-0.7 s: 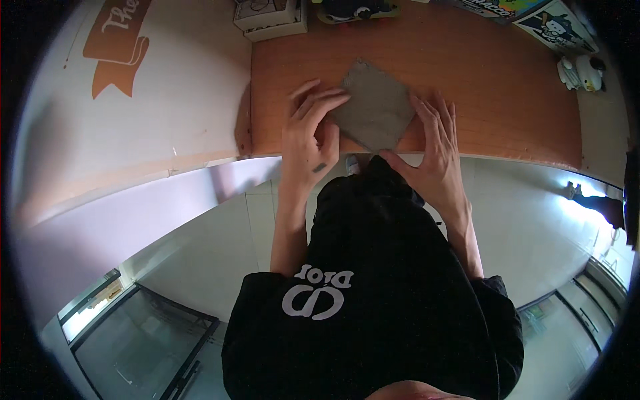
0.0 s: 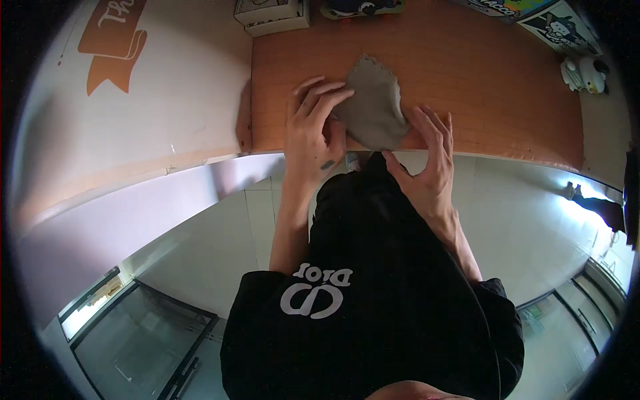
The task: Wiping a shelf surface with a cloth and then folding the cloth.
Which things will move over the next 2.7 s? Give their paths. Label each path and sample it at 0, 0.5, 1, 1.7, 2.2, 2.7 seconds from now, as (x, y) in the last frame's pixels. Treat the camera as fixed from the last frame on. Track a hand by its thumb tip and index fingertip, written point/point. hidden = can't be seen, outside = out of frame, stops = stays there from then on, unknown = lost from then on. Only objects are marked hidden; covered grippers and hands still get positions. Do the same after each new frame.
gray cleaning cloth: (373, 105) (379, 110) (369, 101) (362, 108) (369, 118) (358, 108)
left hand: (334, 125)/(352, 95) (335, 124)/(352, 98) (329, 108)/(337, 91) (364, 159)/(363, 143) (347, 152)/(343, 144) (322, 116)/(315, 118)
right hand: (389, 152)/(414, 109) (417, 141)/(426, 118) (365, 150)/(350, 138) (417, 135)/(403, 123) (411, 143)/(410, 131) (385, 88)/(389, 77)

